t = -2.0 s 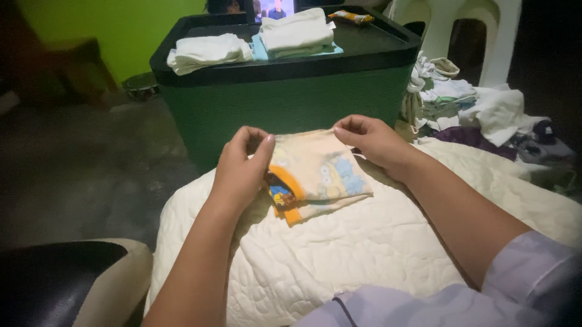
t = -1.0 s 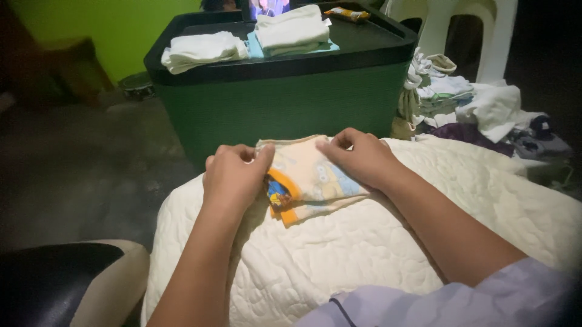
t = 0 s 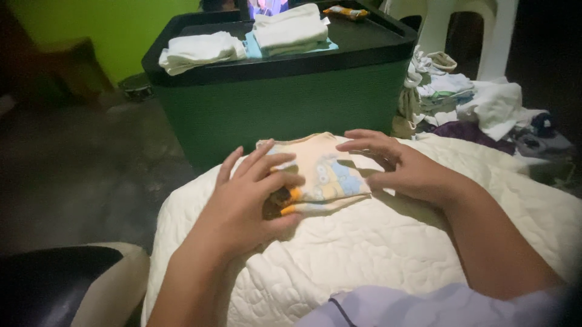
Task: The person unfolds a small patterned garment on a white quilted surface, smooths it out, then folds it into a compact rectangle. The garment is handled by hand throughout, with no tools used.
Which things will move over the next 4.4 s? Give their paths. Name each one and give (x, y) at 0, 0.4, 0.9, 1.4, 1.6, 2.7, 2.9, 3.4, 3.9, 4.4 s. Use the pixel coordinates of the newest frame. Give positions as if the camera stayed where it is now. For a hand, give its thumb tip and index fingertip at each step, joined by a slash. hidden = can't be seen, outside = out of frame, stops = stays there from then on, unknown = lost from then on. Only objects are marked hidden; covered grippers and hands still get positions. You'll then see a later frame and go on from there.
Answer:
peach patterned garment with orange trim: (316, 174) (309, 151) (328, 164) (330, 185) (331, 188) (307, 207) (304, 209) (303, 206) (321, 179) (323, 181)
left hand: (295, 221)/(300, 186) (285, 168)/(280, 151) (268, 125)/(265, 127) (285, 156)/(276, 168) (293, 160)/(282, 173) (286, 141)/(283, 156) (286, 138)/(283, 152) (278, 150)/(269, 135) (292, 150)/(285, 139) (284, 162)/(276, 142)
right hand: (370, 183)/(341, 150) (346, 152)/(335, 149) (346, 121)/(351, 117) (358, 134)/(359, 129) (353, 144)/(352, 135) (289, 209)/(288, 198) (308, 214)/(290, 212) (305, 211)/(305, 218) (300, 232)/(309, 233) (279, 241)/(253, 242)

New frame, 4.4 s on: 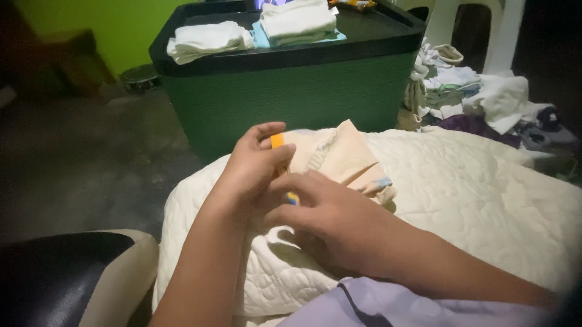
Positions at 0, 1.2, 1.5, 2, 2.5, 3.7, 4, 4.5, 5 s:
left hand: (291, 148)/(283, 129) (302, 163)/(249, 105) (294, 175)/(246, 116) (289, 172)/(252, 127) (300, 179)/(243, 122) (296, 193)/(256, 130) (297, 184)/(280, 132) (298, 172)/(293, 135) (284, 180)/(277, 126)
right hand: (288, 227)/(263, 227) (361, 125)/(360, 126) (353, 124)/(353, 119) (386, 171)/(381, 169) (384, 193)/(384, 195) (404, 202)/(398, 206) (394, 220)/(391, 219) (393, 202)/(384, 198) (390, 204)/(379, 203)

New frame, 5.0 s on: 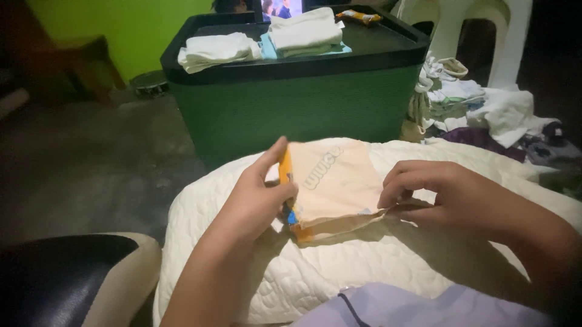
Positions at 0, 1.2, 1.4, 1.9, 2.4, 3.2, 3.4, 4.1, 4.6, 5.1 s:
left hand: (289, 191)/(283, 137) (285, 137)/(285, 147) (286, 139)/(282, 148) (281, 151)/(279, 161) (283, 169)/(275, 210) (300, 193)/(284, 204) (295, 189)/(278, 208) (293, 155)/(279, 138) (321, 171)/(311, 159) (298, 160)/(291, 154)
right hand: (393, 217)/(383, 216) (396, 217)/(382, 213) (394, 218)/(383, 213) (384, 232)/(379, 234) (377, 157)/(374, 162) (351, 154)/(356, 145) (354, 157)/(354, 150) (352, 150)/(353, 148) (350, 154)/(352, 145) (350, 150)/(352, 131)

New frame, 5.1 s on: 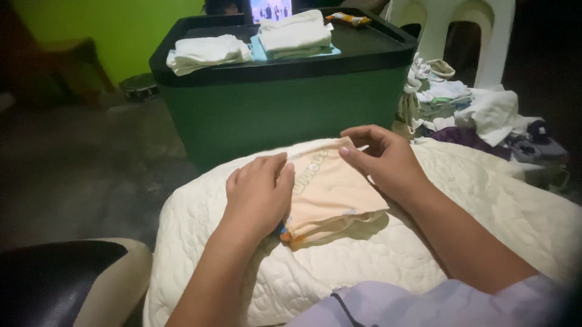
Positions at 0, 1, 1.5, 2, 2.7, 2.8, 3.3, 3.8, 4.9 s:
left hand: (291, 162)/(284, 157) (308, 191)/(306, 171) (312, 182)/(305, 159) (307, 183)/(304, 160) (299, 180)/(297, 160) (299, 181)/(295, 161) (314, 166)/(307, 148) (316, 184)/(309, 161) (294, 181)/(288, 162)
right hand: (343, 152)/(344, 133) (298, 171)/(285, 161) (315, 177)/(305, 157) (314, 180)/(306, 158) (329, 173)/(325, 153) (334, 172)/(333, 156) (329, 165)/(320, 144) (325, 176)/(317, 157) (300, 182)/(291, 160)

